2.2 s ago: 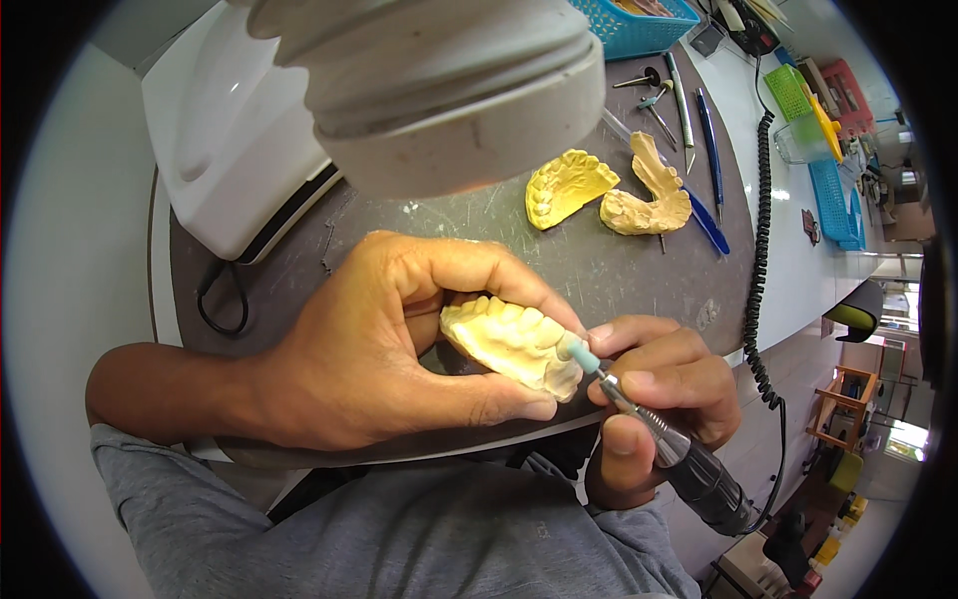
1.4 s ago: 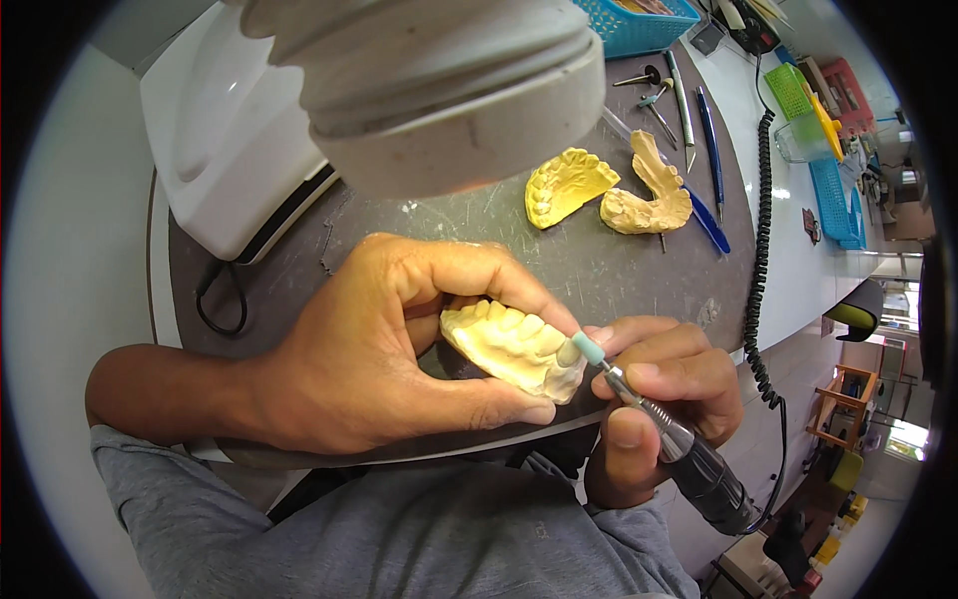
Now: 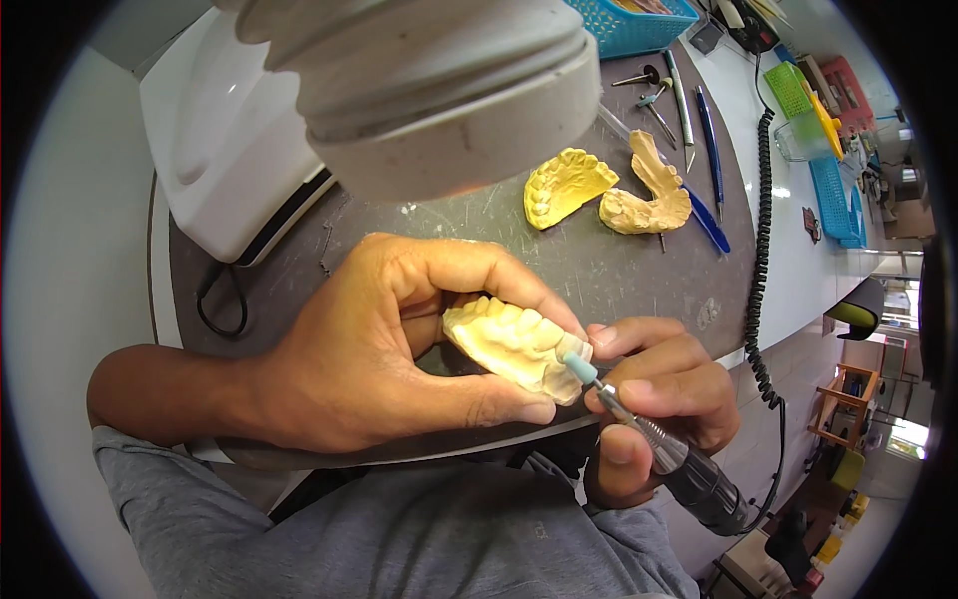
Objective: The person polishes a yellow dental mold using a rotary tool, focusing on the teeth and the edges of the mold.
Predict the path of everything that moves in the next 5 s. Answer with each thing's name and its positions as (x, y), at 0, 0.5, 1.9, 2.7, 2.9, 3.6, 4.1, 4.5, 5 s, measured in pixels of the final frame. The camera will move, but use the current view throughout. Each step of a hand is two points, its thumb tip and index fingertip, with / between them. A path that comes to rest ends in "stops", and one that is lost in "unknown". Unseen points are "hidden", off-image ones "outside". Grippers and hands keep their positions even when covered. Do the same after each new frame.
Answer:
black and silver rotary tool: (674, 455) (680, 446) (675, 460) (677, 455) (685, 448) (683, 451) (681, 455) (682, 453) (691, 438)

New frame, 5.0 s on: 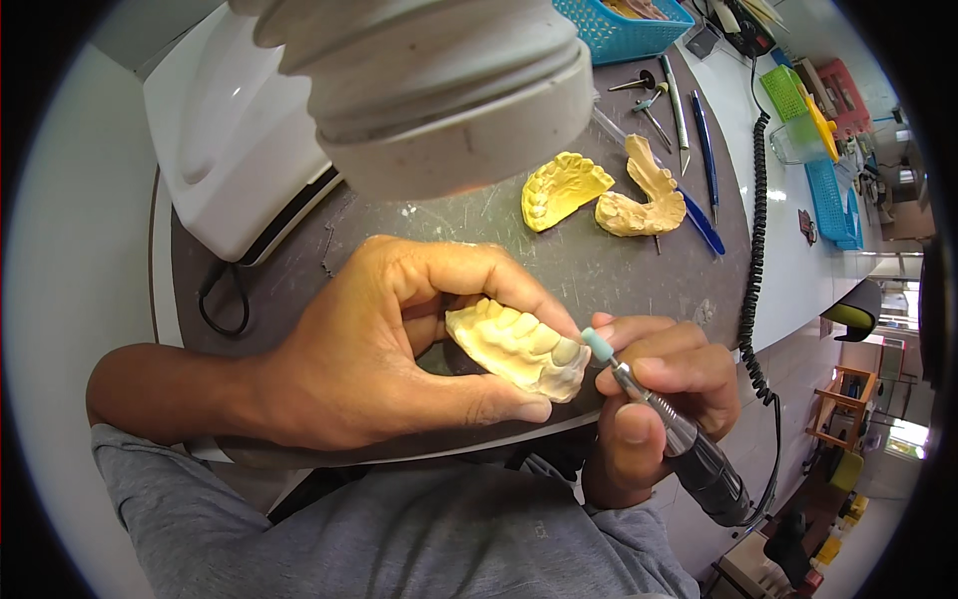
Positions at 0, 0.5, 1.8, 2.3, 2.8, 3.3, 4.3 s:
pale yellow dental mold with writing on its base: (516, 349) (505, 336) (521, 326) (522, 330) (524, 330) (531, 309) (546, 341)
black and silver rotary tool: (684, 439) (667, 435) (667, 391) (668, 389) (669, 387) (668, 400) (659, 432)
small ivory dental crown: (564, 353) (553, 324) hidden hidden hidden (546, 284) (541, 319)
left hand: (522, 423)/(563, 338) (523, 405)/(548, 302) (515, 343)/(531, 244) (513, 341)/(529, 243) unknown
right hand: (602, 415)/(643, 361) (582, 408)/(642, 329) (567, 353)/(623, 289) (567, 347)/(620, 285) (569, 347)/(621, 283) (575, 343)/(628, 288) (560, 363)/(625, 330)

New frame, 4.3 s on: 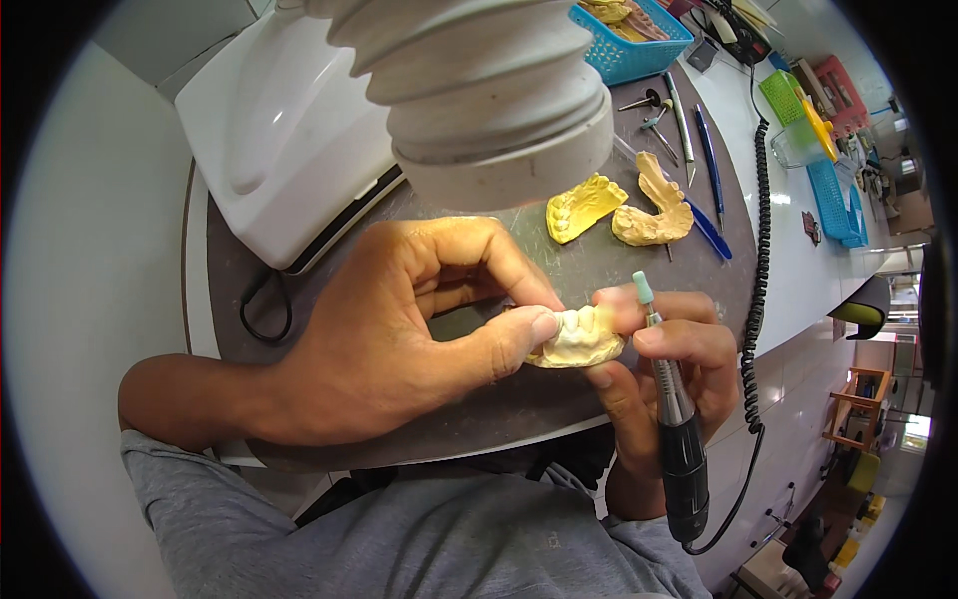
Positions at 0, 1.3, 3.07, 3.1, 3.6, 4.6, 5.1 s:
pale yellow dental mold with writing on its base: (575, 338) (555, 352) (542, 391) stops
black and silver rotary tool: (677, 419) (669, 435) (693, 460) (687, 458) (656, 466) (650, 463) (644, 468)
small ivory dental crown: (569, 320) (569, 351) (567, 328) (567, 329) (571, 343) (569, 357) (567, 364)
left hand: (545, 323)/(536, 309) (535, 366)/(551, 313) (553, 314)/(573, 302) (552, 316)/(571, 302) (552, 335)/(570, 320) (560, 324)/(576, 331) (557, 330)/(572, 340)
right hand: (585, 362)/(643, 328) (571, 378)/(633, 351) (625, 397)/(660, 374) (623, 392)/(661, 370) (578, 419)/(651, 383) (570, 425)/(643, 385) (562, 438)/(634, 391)

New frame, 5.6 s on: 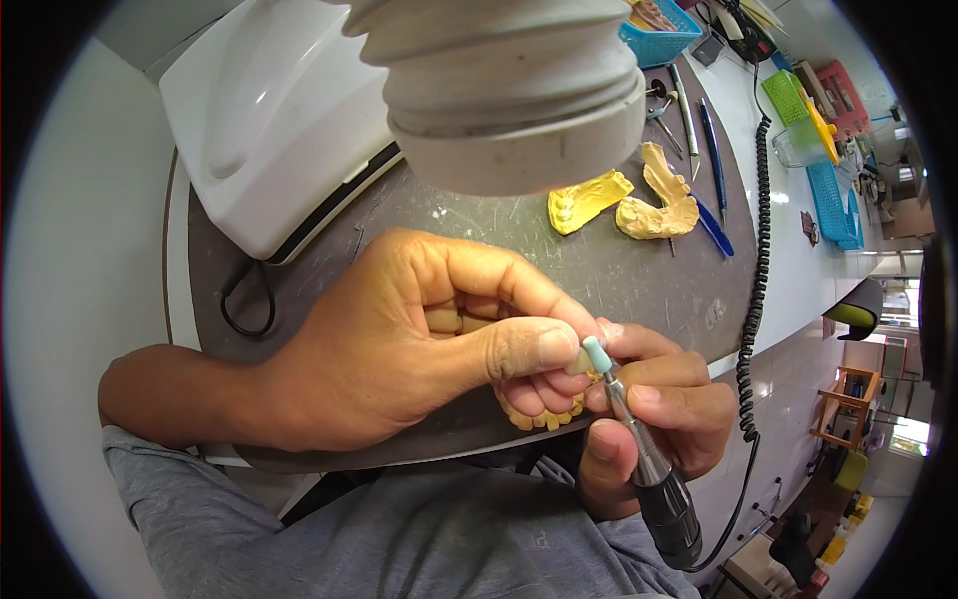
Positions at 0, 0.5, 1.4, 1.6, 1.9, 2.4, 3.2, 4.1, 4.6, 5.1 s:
black and silver rotary tool: (654, 467) (653, 467) (656, 465) (658, 467) (657, 465) (661, 467) (665, 466) (659, 469) (677, 459) (687, 447)
small ivory dental crown: (578, 362) (576, 363) (576, 366) (576, 366) (577, 366) (576, 364) (579, 364) (579, 362) (573, 323) (565, 321)
right hand: (563, 439)/(644, 386) (564, 437)/(644, 387) (568, 437)/(643, 385) (569, 438)/(644, 386) (567, 438)/(642, 385) (572, 438)/(649, 391) (585, 442)/(657, 391) (586, 438)/(655, 390) (632, 421)/(678, 379) (634, 413)/(679, 367)

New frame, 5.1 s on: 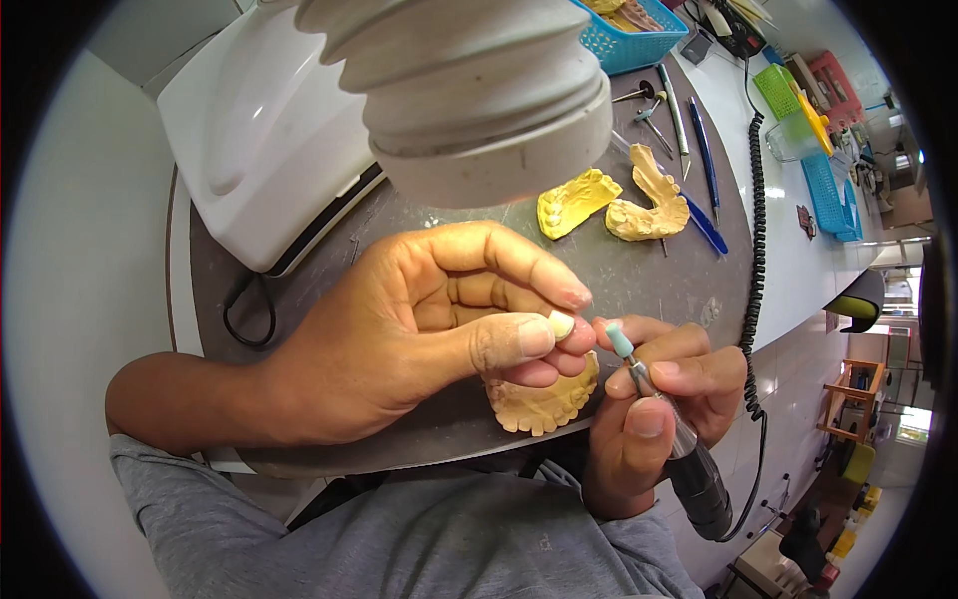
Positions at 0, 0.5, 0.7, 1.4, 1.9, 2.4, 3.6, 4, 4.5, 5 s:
black and silver rotary tool: (683, 443) (661, 451) (658, 450) (657, 454) (661, 449) (657, 449) (657, 445) (657, 446) (681, 443) (779, 345)
small ivory dental crown: (560, 323) (569, 340) (571, 342) (573, 343) (577, 346) hidden (573, 336) (574, 337) (582, 339) (552, 296)
left hand: (549, 319)/(565, 295) (558, 326)/(565, 313) (556, 330)/(566, 317) (561, 333)/(565, 322) (567, 336)/(565, 321) unknown
right hand: (629, 410)/(674, 365) (576, 416)/(646, 372) (574, 421)/(646, 374) (566, 428)/(637, 377) (566, 429)/(637, 380) (571, 429)/(637, 378) (580, 417)/(639, 373) (571, 419)/(636, 373) (621, 421)/(670, 371) (771, 320)/(723, 352)

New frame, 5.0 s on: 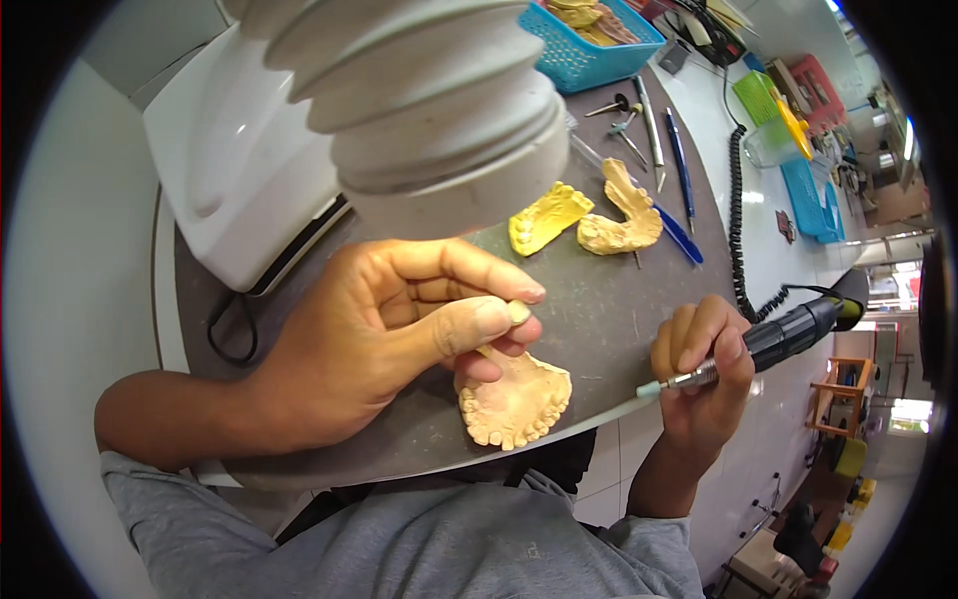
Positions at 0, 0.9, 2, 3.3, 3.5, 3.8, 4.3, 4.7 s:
black and silver rotary tool: (753, 350) (719, 232) stops
small ivory dental crown: (518, 311) (500, 295) (532, 337) (530, 345) (534, 344) stops
blue mechanical pencil with silver tip: (683, 169) (683, 169) (608, 426) (604, 429) (607, 425) (607, 427) (607, 434) (602, 438)
left hand: (503, 306)/(522, 293) (495, 295)/(502, 270) (523, 335)/(536, 322) (518, 342)/(532, 330) (521, 343)/(531, 332) unknown
right hand: (745, 326)/(697, 359) (705, 200)/(716, 180) (559, 417)/(610, 394) (558, 431)/(609, 401) (558, 433)/(611, 401) (558, 437)/(610, 405) (557, 439)/(608, 409) (556, 446)/(616, 412)

